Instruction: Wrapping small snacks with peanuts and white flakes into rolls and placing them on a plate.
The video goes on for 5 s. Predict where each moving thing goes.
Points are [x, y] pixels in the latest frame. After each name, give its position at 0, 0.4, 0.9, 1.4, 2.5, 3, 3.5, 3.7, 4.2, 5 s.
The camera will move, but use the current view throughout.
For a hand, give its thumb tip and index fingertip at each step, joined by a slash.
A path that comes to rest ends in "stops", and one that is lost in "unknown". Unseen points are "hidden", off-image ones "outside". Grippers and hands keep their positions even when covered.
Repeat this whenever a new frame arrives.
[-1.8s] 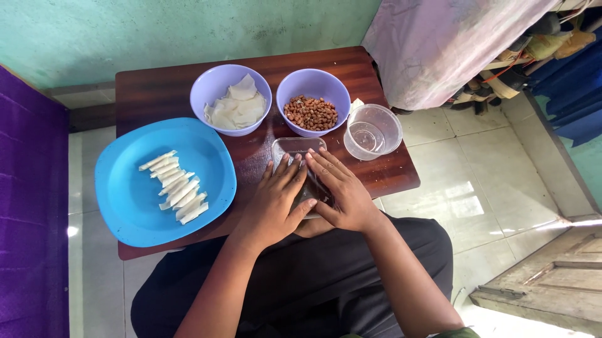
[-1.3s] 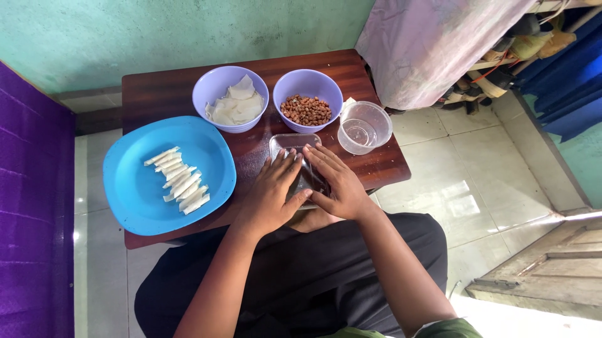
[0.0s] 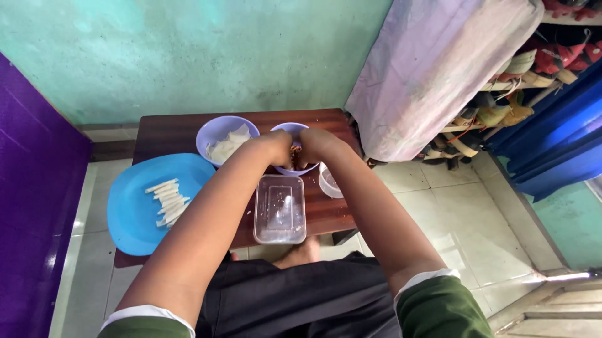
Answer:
right hand: [302, 171]/[306, 154] [300, 171]/[302, 156] [297, 173]/[300, 159] [295, 171]/[299, 159] [296, 161]/[301, 160] [297, 160]/[301, 159] [299, 160]/[302, 159] [300, 159]/[303, 159] [300, 160]/[303, 162] [297, 155]/[304, 157]

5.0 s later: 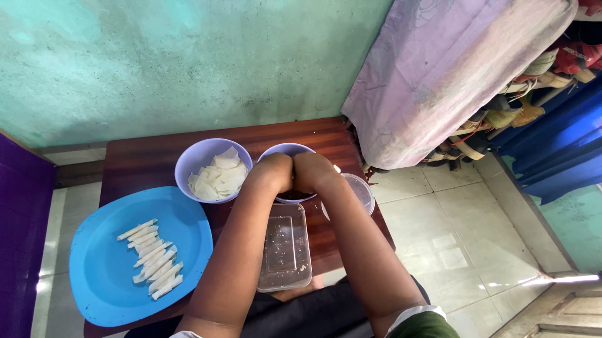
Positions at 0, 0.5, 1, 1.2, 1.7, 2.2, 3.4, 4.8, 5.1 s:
right hand: [293, 176]/[299, 176] [303, 176]/[303, 171] [291, 201]/[291, 169] [294, 195]/[294, 175] [302, 179]/[305, 175] [304, 186]/[304, 181] [300, 179]/[298, 172] [298, 188]/[299, 177] [296, 184]/[300, 178]

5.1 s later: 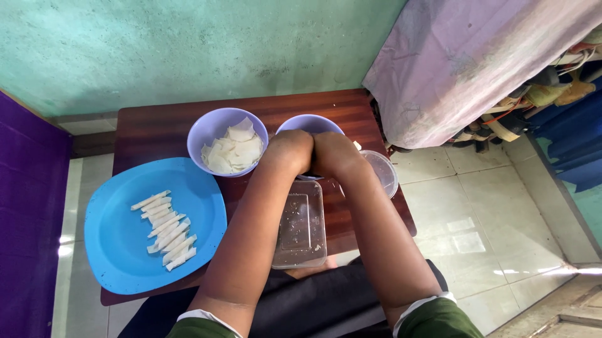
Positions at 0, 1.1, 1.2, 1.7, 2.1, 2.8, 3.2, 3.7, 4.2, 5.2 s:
white wrapper sheet: hidden hidden hidden hidden hidden [238, 147] [223, 145] [226, 143] [242, 163] [301, 227]
left hand: [296, 162]/[299, 157] [320, 183]/[325, 161] [314, 204]/[317, 175] [208, 178]/[211, 168] [226, 145]/[227, 145] [216, 146]/[219, 148] [208, 150]/[215, 143] [214, 150]/[217, 137] [229, 177]/[223, 154] [291, 235]/[291, 228]
right hand: [312, 161]/[317, 156] [333, 171]/[329, 156] [322, 187]/[316, 174] [252, 167]/[245, 160] [248, 147]/[248, 136] [240, 151]/[235, 135] [247, 162]/[242, 123] [232, 155]/[233, 120] [262, 163]/[270, 156] [307, 219]/[308, 201]

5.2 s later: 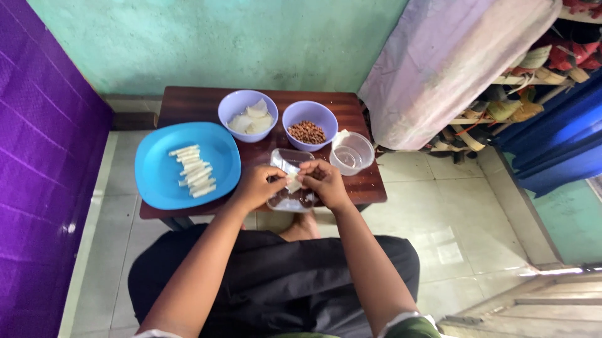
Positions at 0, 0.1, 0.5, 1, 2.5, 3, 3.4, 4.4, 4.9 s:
left hand: [286, 184]/[286, 180] [285, 184]/[286, 182] [289, 188]/[287, 180] [287, 181]/[286, 180] [288, 174]/[289, 178] stops

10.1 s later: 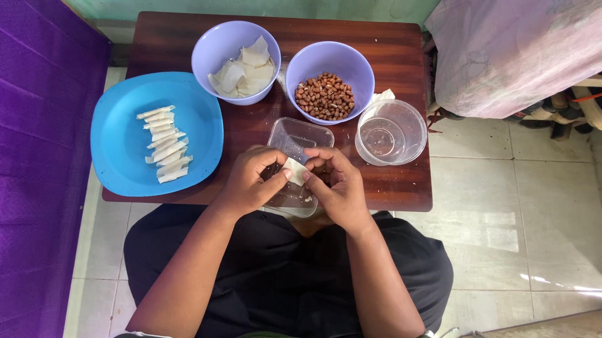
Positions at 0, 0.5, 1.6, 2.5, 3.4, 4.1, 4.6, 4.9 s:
right hand: [304, 177]/[307, 154] [305, 176]/[307, 151] [306, 177]/[314, 149] [306, 178]/[318, 153] [308, 178]/[322, 161] [307, 178]/[320, 153] [309, 177]/[321, 150] [312, 172]/[322, 147]

